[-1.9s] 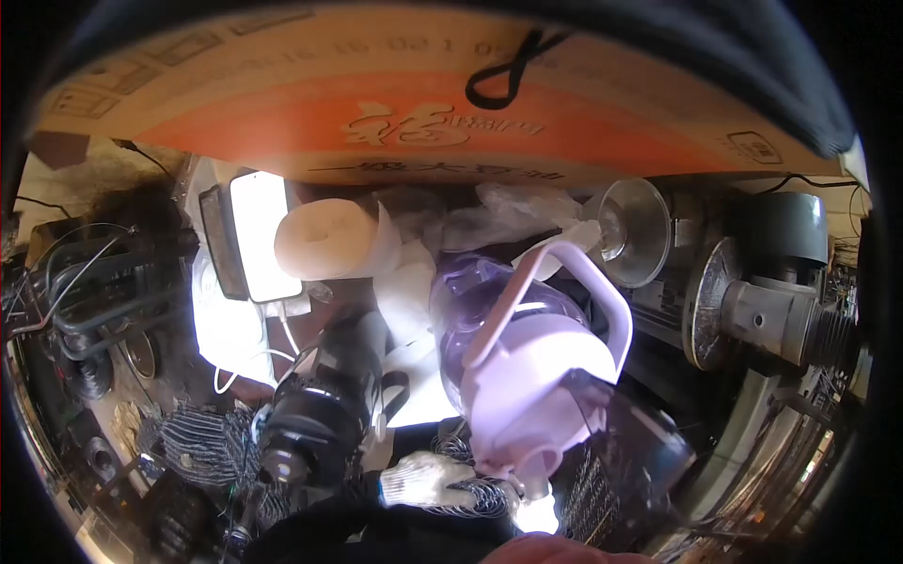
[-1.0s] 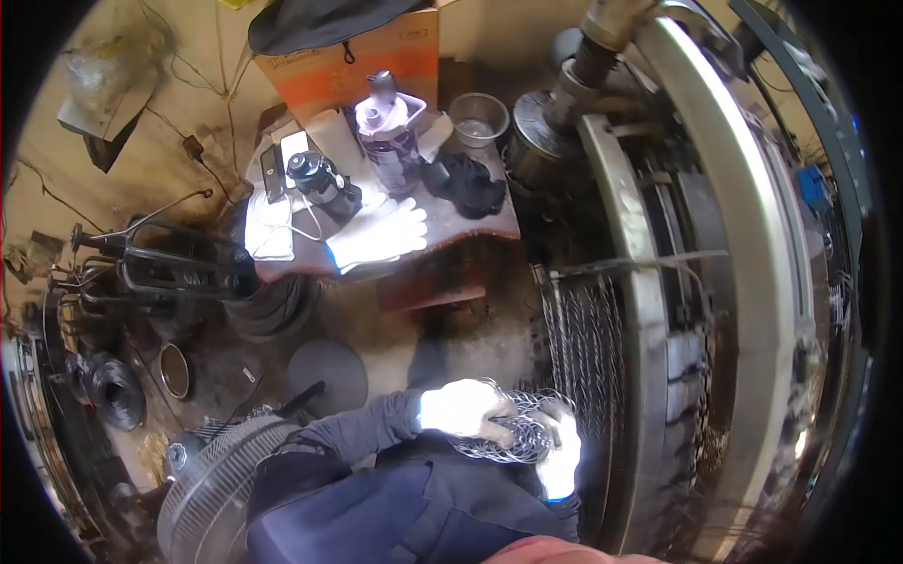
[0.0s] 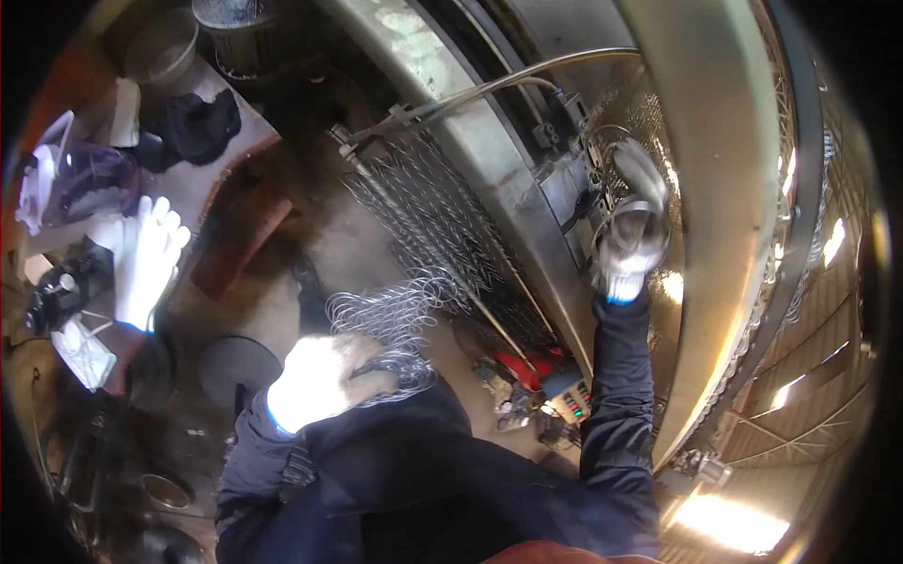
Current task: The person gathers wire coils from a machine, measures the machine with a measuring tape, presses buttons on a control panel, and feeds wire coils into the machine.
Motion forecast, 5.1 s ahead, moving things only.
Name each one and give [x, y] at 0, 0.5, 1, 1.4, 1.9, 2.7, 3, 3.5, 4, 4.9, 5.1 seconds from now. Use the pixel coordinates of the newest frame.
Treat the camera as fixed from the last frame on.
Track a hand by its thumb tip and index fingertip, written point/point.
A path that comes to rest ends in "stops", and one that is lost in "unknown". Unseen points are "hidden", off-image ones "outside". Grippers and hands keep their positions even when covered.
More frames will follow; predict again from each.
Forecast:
bundle of wire coil springs: [388, 336] [419, 352] [428, 360] [427, 367] [422, 371] [437, 369] [437, 364] [432, 354] [431, 349] [439, 352] [440, 351]
single wire coil spring: [625, 197] [625, 155] [615, 151] [621, 154] [625, 149] [637, 142] [640, 143] [631, 138] [632, 133] [628, 143] [630, 141]
left hand: [389, 389]/[385, 364] [419, 402]/[418, 387] [434, 400]/[424, 382] [430, 407]/[423, 389] [421, 412]/[417, 392] [441, 404]/[435, 391] [442, 402]/[437, 392] [439, 388]/[430, 378] [436, 384]/[427, 374] [441, 388]/[441, 379] [444, 385]/[442, 375]
right hand: [623, 194]/[618, 153] [661, 154]/[641, 131] [667, 153]/[636, 128] [658, 152]/[636, 128] [664, 143]/[642, 123] [682, 137]/[650, 114] [684, 142]/[654, 119] [681, 133]/[652, 109] [679, 139]/[645, 120] [655, 155]/[646, 134] [662, 150]/[647, 130]

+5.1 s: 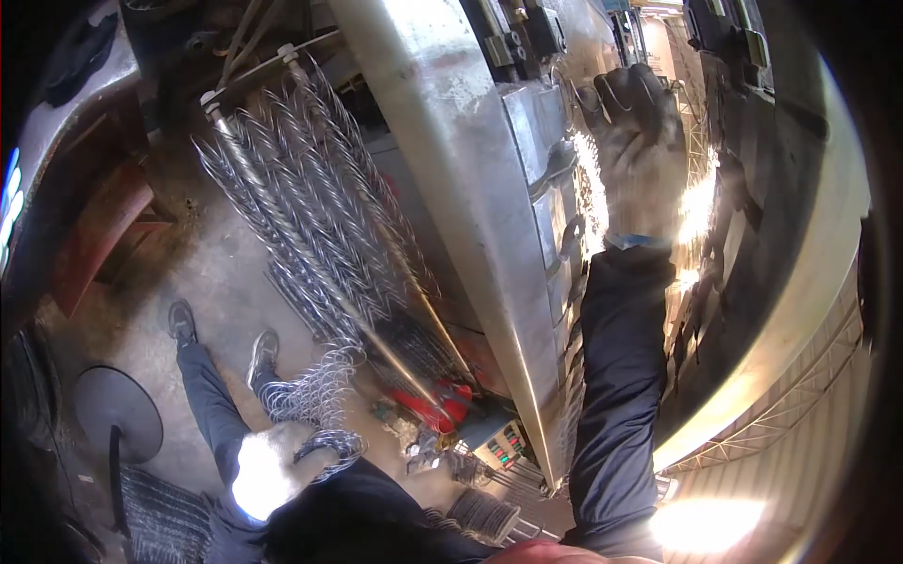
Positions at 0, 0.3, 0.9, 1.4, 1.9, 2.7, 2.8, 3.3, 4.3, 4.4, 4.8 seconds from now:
bundle of wire coil springs: [317, 409] [309, 408] [369, 463] [377, 434] [412, 450] [411, 446] [404, 443] [427, 446] [453, 461] [481, 474] [494, 470]
single wire coil spring: [621, 87] [617, 88] [667, 110] [667, 110] [667, 110] hidden hidden hidden hidden hidden hidden
left hand: [330, 462]/[323, 447] [321, 461]/[306, 443] [379, 553]/[379, 539] [378, 541]/[382, 529] [400, 537]/[400, 519] [408, 539]/[420, 525] [403, 533]/[412, 520] [431, 532]/[431, 519] [462, 537]/[465, 526] [471, 541]/[477, 531] [492, 545]/[497, 534]
right hand: [658, 108]/[634, 85] [675, 121]/[637, 94] [415, 491]/[391, 468] [660, 168]/[639, 145] [508, 437]/[503, 397] [654, 226]/[637, 201] [670, 231]/[644, 202] [548, 421]/[542, 390] [610, 383]/[602, 357] [531, 470]/[528, 451] [590, 395]/[595, 374]

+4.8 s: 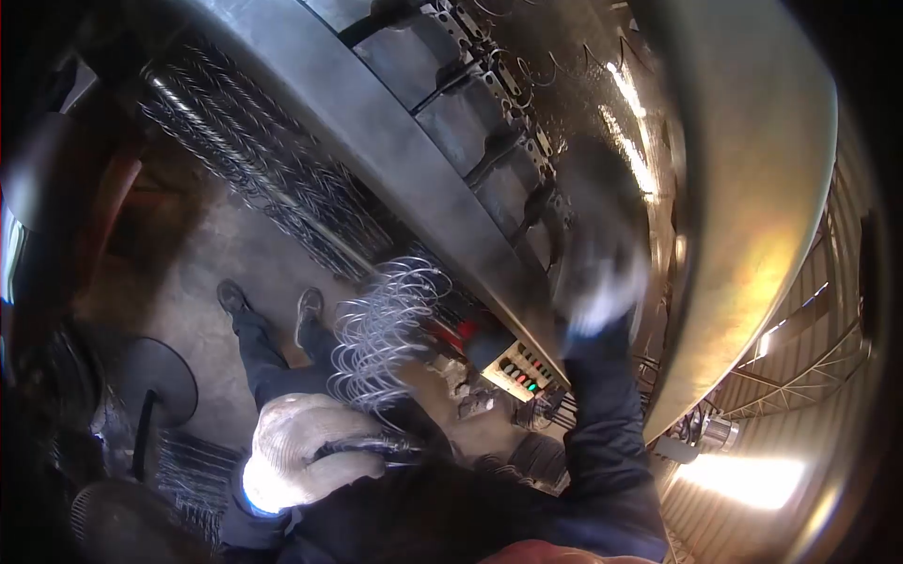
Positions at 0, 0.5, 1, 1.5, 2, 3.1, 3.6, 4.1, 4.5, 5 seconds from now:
bundle of wire coil springs: [381, 352] [389, 353] [374, 352] [400, 373] [431, 376] [462, 401] [501, 410] [506, 416] [500, 419] [482, 422]
single wire coil spring: [586, 169] [581, 134] [584, 117] hidden hidden hidden hidden hidden hidden hidden
single wire coil spring: hidden hidden hidden hidden hidden hidden [565, 397] [612, 254] stops
left hand: [374, 478]/[379, 460] [386, 462]/[387, 444] [380, 454]/[381, 436] [405, 483]/[412, 466] [426, 478]/[431, 462] [471, 477]/[472, 465] [504, 488]/[503, 472] [509, 486]/[510, 474] [503, 478]/[508, 467] [486, 481]/[488, 468]
right hand: [546, 238]/[551, 206] [648, 141]/[616, 114] [657, 133]/[614, 103] [437, 418]/[421, 378] [644, 196]/[624, 166] [660, 257]/[638, 231] [557, 437]/[547, 398] [617, 270]/[628, 260] [661, 268]/[641, 252] [665, 261]/[643, 250]

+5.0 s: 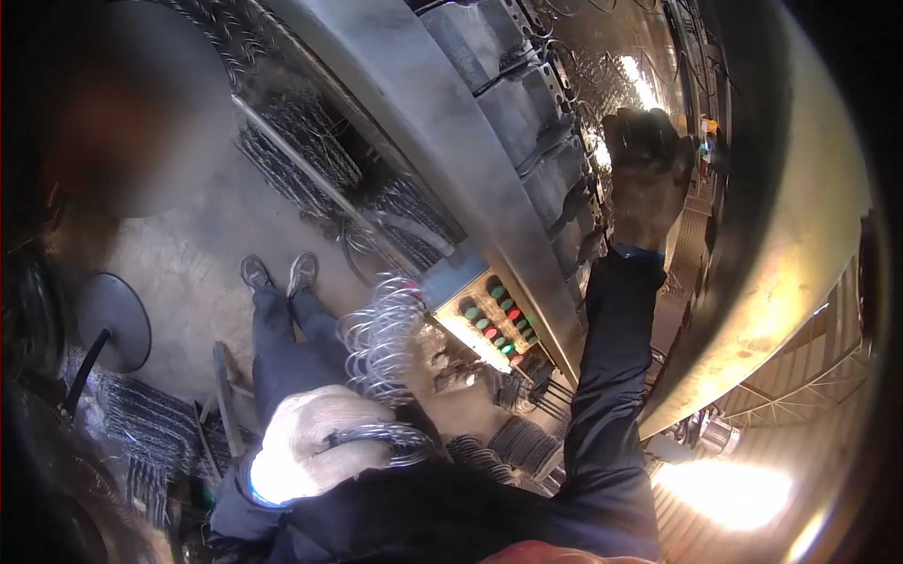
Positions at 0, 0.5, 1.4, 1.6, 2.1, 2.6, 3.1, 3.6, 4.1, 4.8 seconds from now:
bundle of wire coil springs: [384, 360] [402, 357] [441, 417] [442, 464] [486, 429] [496, 401] [512, 420] [515, 412] [551, 439] [539, 425]
left hand: [380, 467]/[386, 445] [407, 452]/[409, 422] [429, 456]/[431, 441] [437, 470]/[435, 452] [471, 496]/[470, 483] [494, 462]/[486, 451] [502, 477]/[494, 468] [512, 461]/[508, 455] [544, 476]/[541, 466] [537, 469]/[533, 464]
right hand: [693, 142]/[659, 116] [606, 267]/[597, 203] [619, 289]/[632, 264] [450, 448]/[436, 434] [564, 422]/[561, 396] [681, 262]/[665, 237] [588, 391]/[597, 368] [665, 311]/[660, 288] [554, 439]/[550, 431] [640, 318]/[651, 300]

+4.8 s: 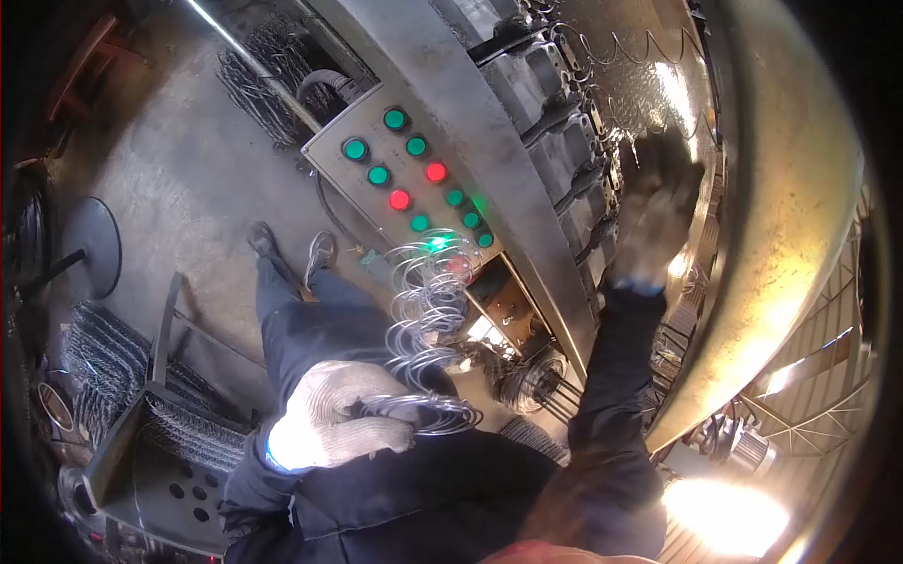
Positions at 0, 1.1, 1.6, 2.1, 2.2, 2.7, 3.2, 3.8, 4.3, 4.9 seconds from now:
bundle of wire coil springs: [429, 331] [468, 386] [469, 382] [466, 383] [459, 382] [446, 389] [469, 390] [479, 395] [443, 382] [503, 418]
single wire coil spring: hidden [536, 354] [637, 158] [656, 196] hidden hidden hidden hidden hidden hidden
single wire coil spring: hidden hidden hidden hidden hidden [540, 361] [654, 204] [651, 219] [660, 218] hidden
left hand: [412, 438]/[409, 424] [455, 446]/[447, 430] [440, 432]/[438, 417] [424, 416]/[431, 417] [418, 406]/[423, 397] [434, 423]/[427, 409] [453, 436]/[446, 419] [458, 444]/[461, 434] [422, 426]/[427, 425] [488, 454]/[485, 443]
right hand: [651, 162]/[665, 137] [510, 383]/[514, 343] [671, 181]/[678, 169] [702, 222]/[691, 191] [672, 265]/[658, 229] [544, 385]/[524, 351] [653, 229]/[667, 218] [699, 246]/[682, 218] [704, 236]/[686, 217] [513, 422]/[509, 404]

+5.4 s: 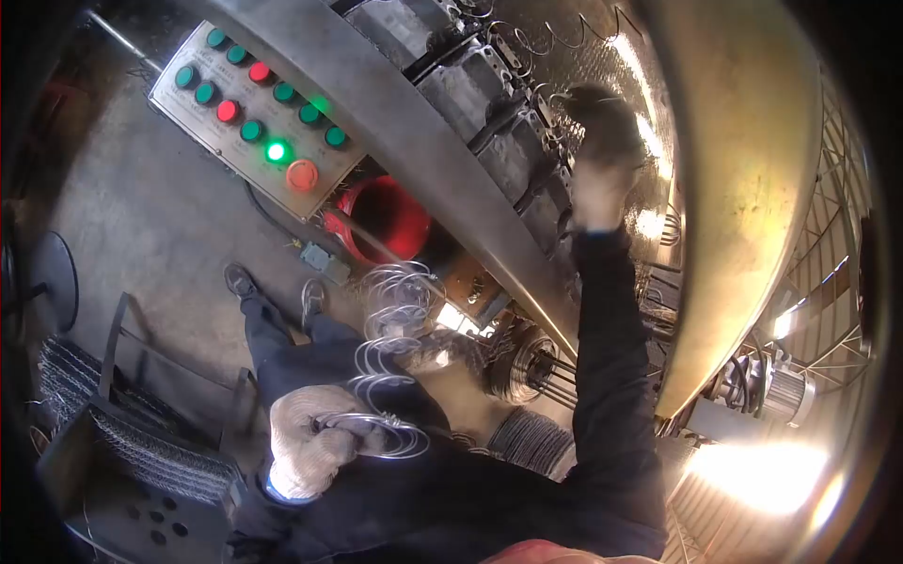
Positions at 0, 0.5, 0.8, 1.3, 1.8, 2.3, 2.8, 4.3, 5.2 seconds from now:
bundle of wire coil springs: [389, 364] [396, 355] [412, 349] [377, 339] [445, 359] [424, 365] [429, 381] [348, 466] hidden
single wire coil spring: hidden hidden hidden hidden [573, 353] [616, 168] [612, 228] hidden hidden
left hand: [346, 440]/[368, 427] [356, 422]/[378, 413] [376, 412]/[396, 408] [351, 402]/[370, 395] [420, 454]/[423, 431] [396, 447]/[415, 425] [405, 438]/[413, 431] [317, 499]/[315, 476] unknown
right hand: [587, 139]/[607, 116] [628, 126]/[616, 98] [604, 124]/[594, 100] [656, 142]/[632, 113] [544, 383]/[519, 344] [665, 158]/[642, 134] [620, 243]/[624, 232] [593, 207]/[600, 194] unknown

